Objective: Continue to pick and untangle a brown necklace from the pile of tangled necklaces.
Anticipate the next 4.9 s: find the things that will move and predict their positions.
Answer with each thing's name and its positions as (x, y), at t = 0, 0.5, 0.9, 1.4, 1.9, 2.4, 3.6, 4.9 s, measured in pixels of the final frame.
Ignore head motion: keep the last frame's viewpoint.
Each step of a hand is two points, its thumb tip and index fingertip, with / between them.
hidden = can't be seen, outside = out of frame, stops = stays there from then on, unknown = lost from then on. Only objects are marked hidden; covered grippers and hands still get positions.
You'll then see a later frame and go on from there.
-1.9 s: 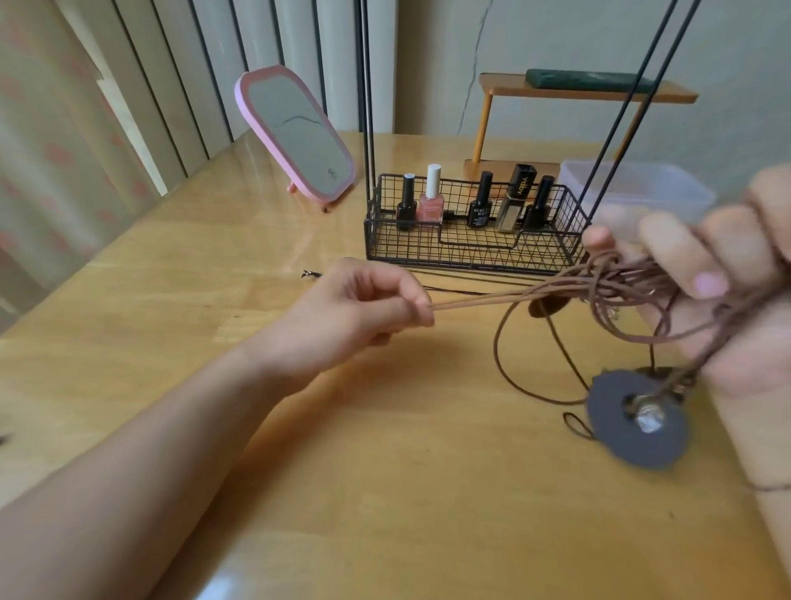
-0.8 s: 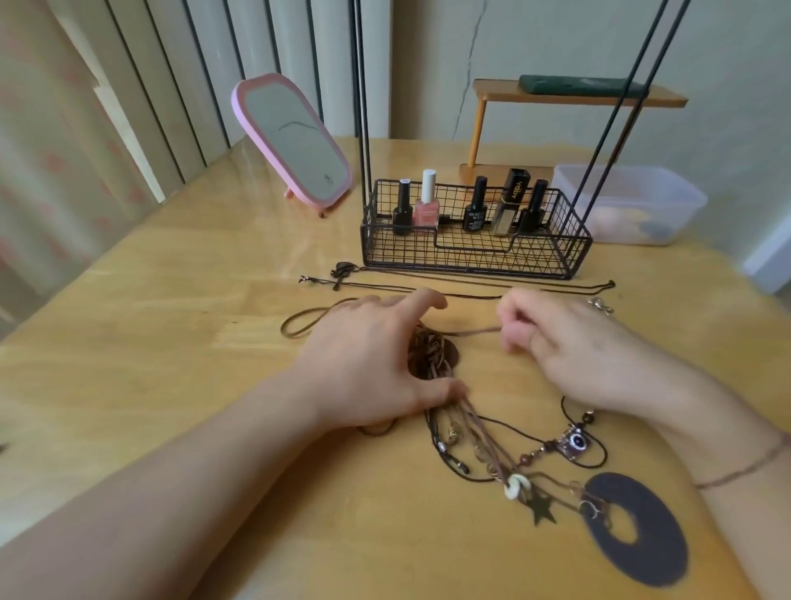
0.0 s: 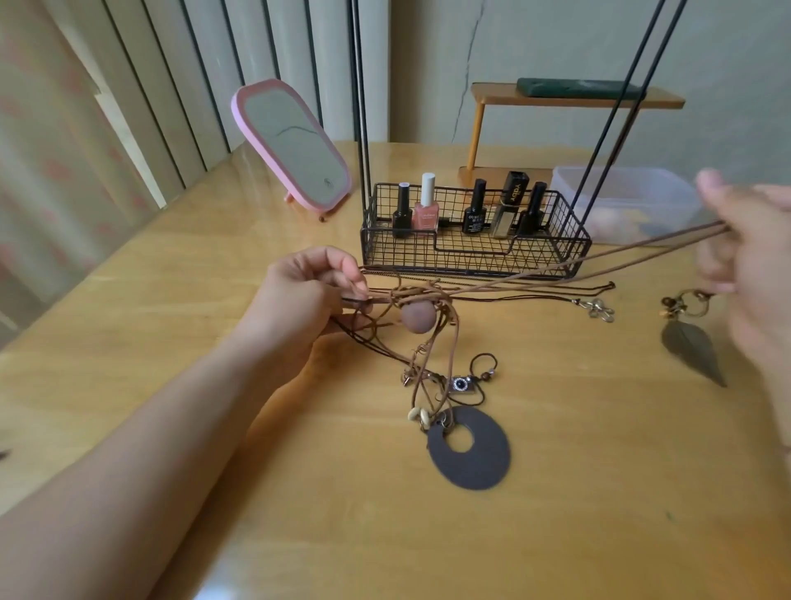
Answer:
tangled bunch of cord necklaces: (426, 334) (393, 342) (442, 340) (403, 330) (401, 338) (407, 334) (426, 341) (436, 344)
left hand: (335, 311)/(358, 287) (310, 283)/(331, 261) (434, 352)/(426, 279) (295, 298)/(329, 311) (338, 320)/(355, 305) (346, 301)/(351, 311) (391, 297)/(367, 313) (436, 314)/(449, 281)
right hand: (705, 161)/(725, 236) (623, 283)/(640, 311) (711, 177)/(697, 227) (609, 300)/(683, 319) (488, 333)/(486, 324) (494, 307)/(505, 324) (496, 305)/(480, 322) (474, 328)/(458, 275)

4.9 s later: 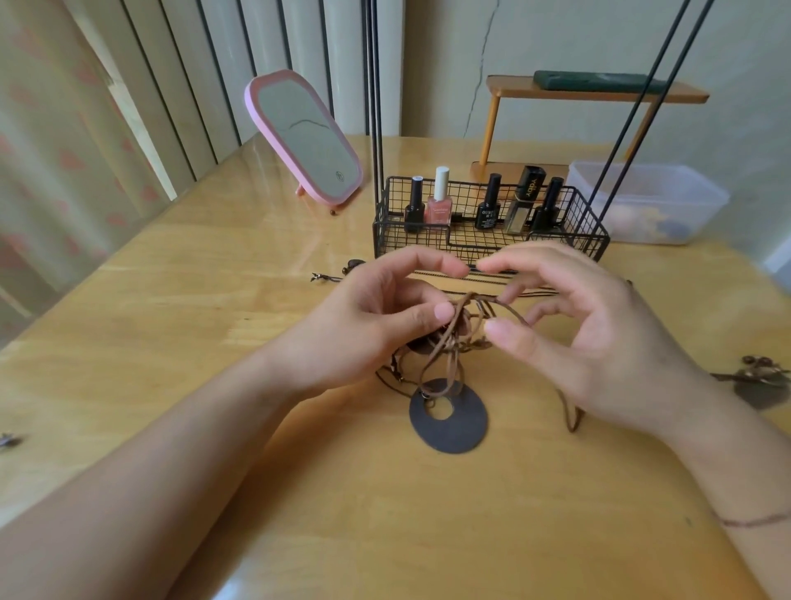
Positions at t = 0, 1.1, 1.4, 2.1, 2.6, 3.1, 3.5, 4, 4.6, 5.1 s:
tangled bunch of cord necklaces: (451, 340) (457, 349) (454, 338) (426, 311) (393, 314) (464, 318) (443, 348) (385, 337) (412, 348) (432, 345)
left hand: (452, 309)/(465, 276) (441, 311)/(444, 312) (440, 299)/(440, 305) (397, 266)/(400, 273) (360, 265)/(371, 273) (462, 322)/(470, 320) (466, 303)/(457, 318) (385, 222)/(389, 253) (460, 320)/(421, 310) (477, 366)/(457, 352)
right hand: (492, 324)/(476, 270) (510, 325)/(500, 329) (465, 359)/(485, 359) (545, 317)/(527, 326) (559, 304)/(536, 310) (552, 303)/(533, 311) (479, 295)/(449, 305) (600, 244)/(588, 296) (622, 210)/(636, 184) (592, 243)/(610, 236)

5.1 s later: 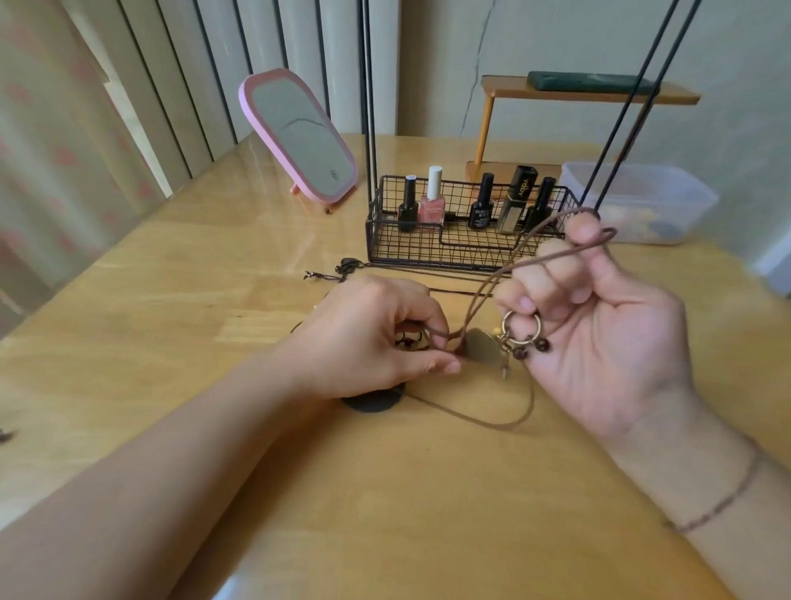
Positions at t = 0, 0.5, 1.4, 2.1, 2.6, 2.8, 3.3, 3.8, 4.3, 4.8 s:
tangled bunch of cord necklaces: (420, 343) (407, 346) (417, 329) (440, 348) (444, 354) (446, 349) (424, 321) (355, 320) (413, 348) (435, 349)
left hand: (465, 363)/(446, 349) (427, 325)/(428, 324) (458, 341)/(463, 251) (463, 325)/(449, 308) (452, 320)/(460, 304) (444, 309)/(455, 294) (391, 251)/(399, 256) (333, 221)/(342, 226) (413, 257)/(418, 260) (438, 282)/(433, 255)

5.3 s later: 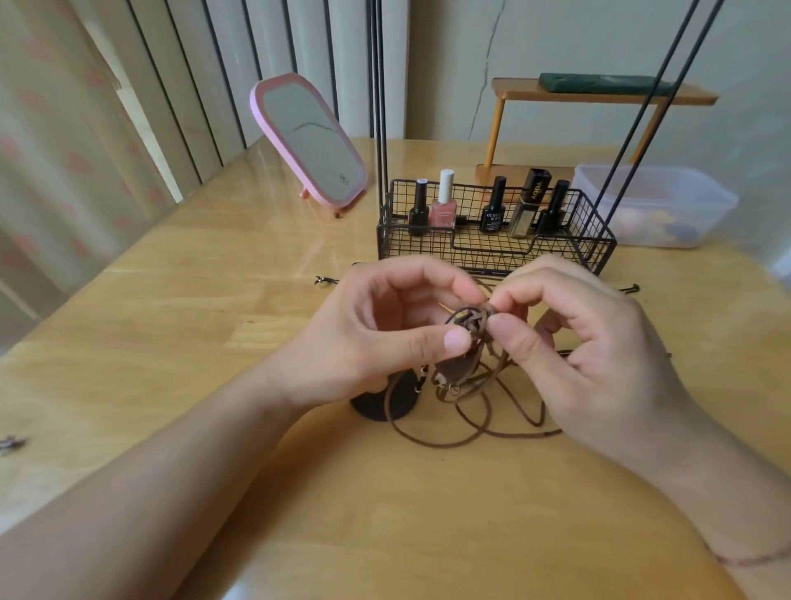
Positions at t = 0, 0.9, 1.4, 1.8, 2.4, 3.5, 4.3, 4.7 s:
left hand: (474, 330)/(478, 299) (466, 340)/(455, 272) (460, 347)/(460, 279) (465, 355)/(466, 283) (466, 370)/(473, 304) (467, 341)/(468, 293) (454, 322)/(465, 305) (452, 321)/(462, 298)
right hand: (492, 315)/(488, 317) (495, 319)/(496, 305) (482, 332)/(486, 319) (476, 333)/(476, 320) (471, 355)/(480, 347) (489, 332)/(489, 319) (513, 305)/(515, 286) (488, 331)/(483, 323)

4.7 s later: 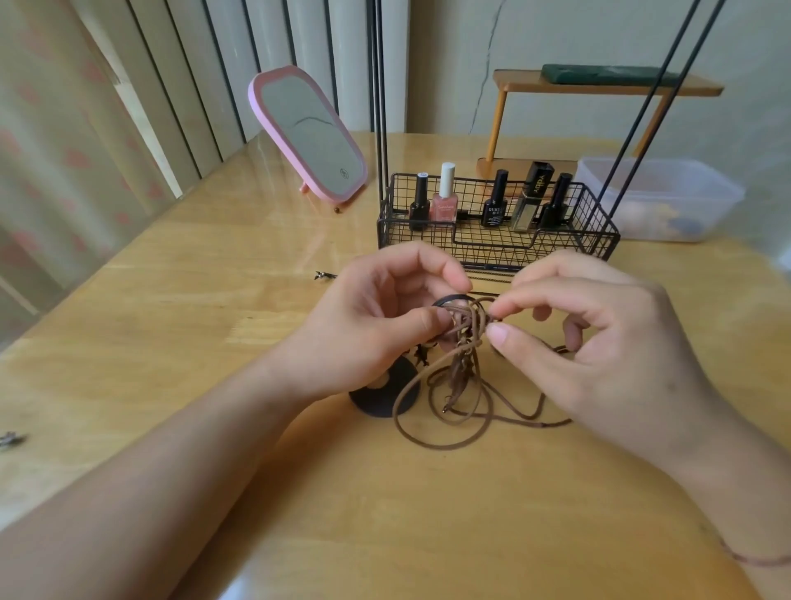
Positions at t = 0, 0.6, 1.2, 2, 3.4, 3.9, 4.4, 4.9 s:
tangled bunch of cord necklaces: (460, 353) (465, 359) (466, 371) (473, 354) (455, 343) (474, 334) (462, 344) (439, 343)
left hand: (454, 316)/(463, 293) (454, 330)/(461, 315) (463, 354)/(470, 341) (452, 322)/(467, 300) (461, 328)/(457, 264) (465, 317)/(458, 266) (460, 295)/(457, 300) (441, 273)/(443, 281)
right hand: (490, 327)/(485, 318) (486, 320)/(478, 330) (483, 339)/(478, 336) (536, 292)/(536, 296) (465, 359)/(462, 288) (501, 321)/(490, 294) (495, 352)/(474, 292) (485, 335)/(476, 295)

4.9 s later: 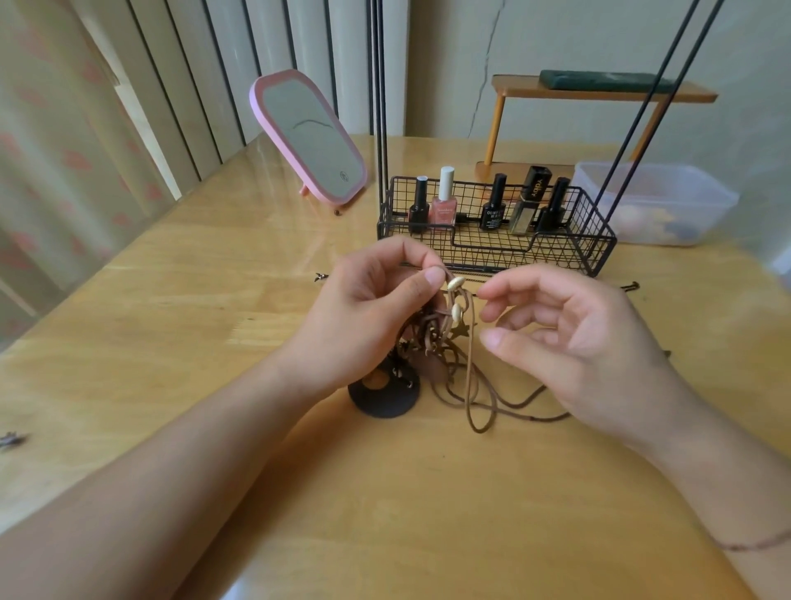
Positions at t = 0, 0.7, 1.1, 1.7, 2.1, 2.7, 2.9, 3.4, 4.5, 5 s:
tangled bunch of cord necklaces: (439, 344) (443, 351) (443, 359) (443, 365) (472, 357) (458, 368) (459, 366) (435, 352) (444, 357) (452, 362)
left hand: (441, 275)/(443, 283) (452, 290)/(454, 295) (459, 302)/(464, 298) (470, 318)/(476, 285) (457, 351)/(477, 298) (469, 344)/(474, 339) (466, 338)/(475, 343) (442, 305)/(437, 327) (464, 312)/(454, 325) (462, 324)/(466, 312)
right hand: (485, 337)/(476, 298) (523, 308)/(498, 311) (480, 334)/(482, 326) (459, 371)/(469, 347) (529, 310)/(524, 315) (532, 316)/(527, 327) (534, 328)/(530, 354) (527, 293)/(508, 329) (513, 323)/(505, 314) (514, 302)/(502, 300)

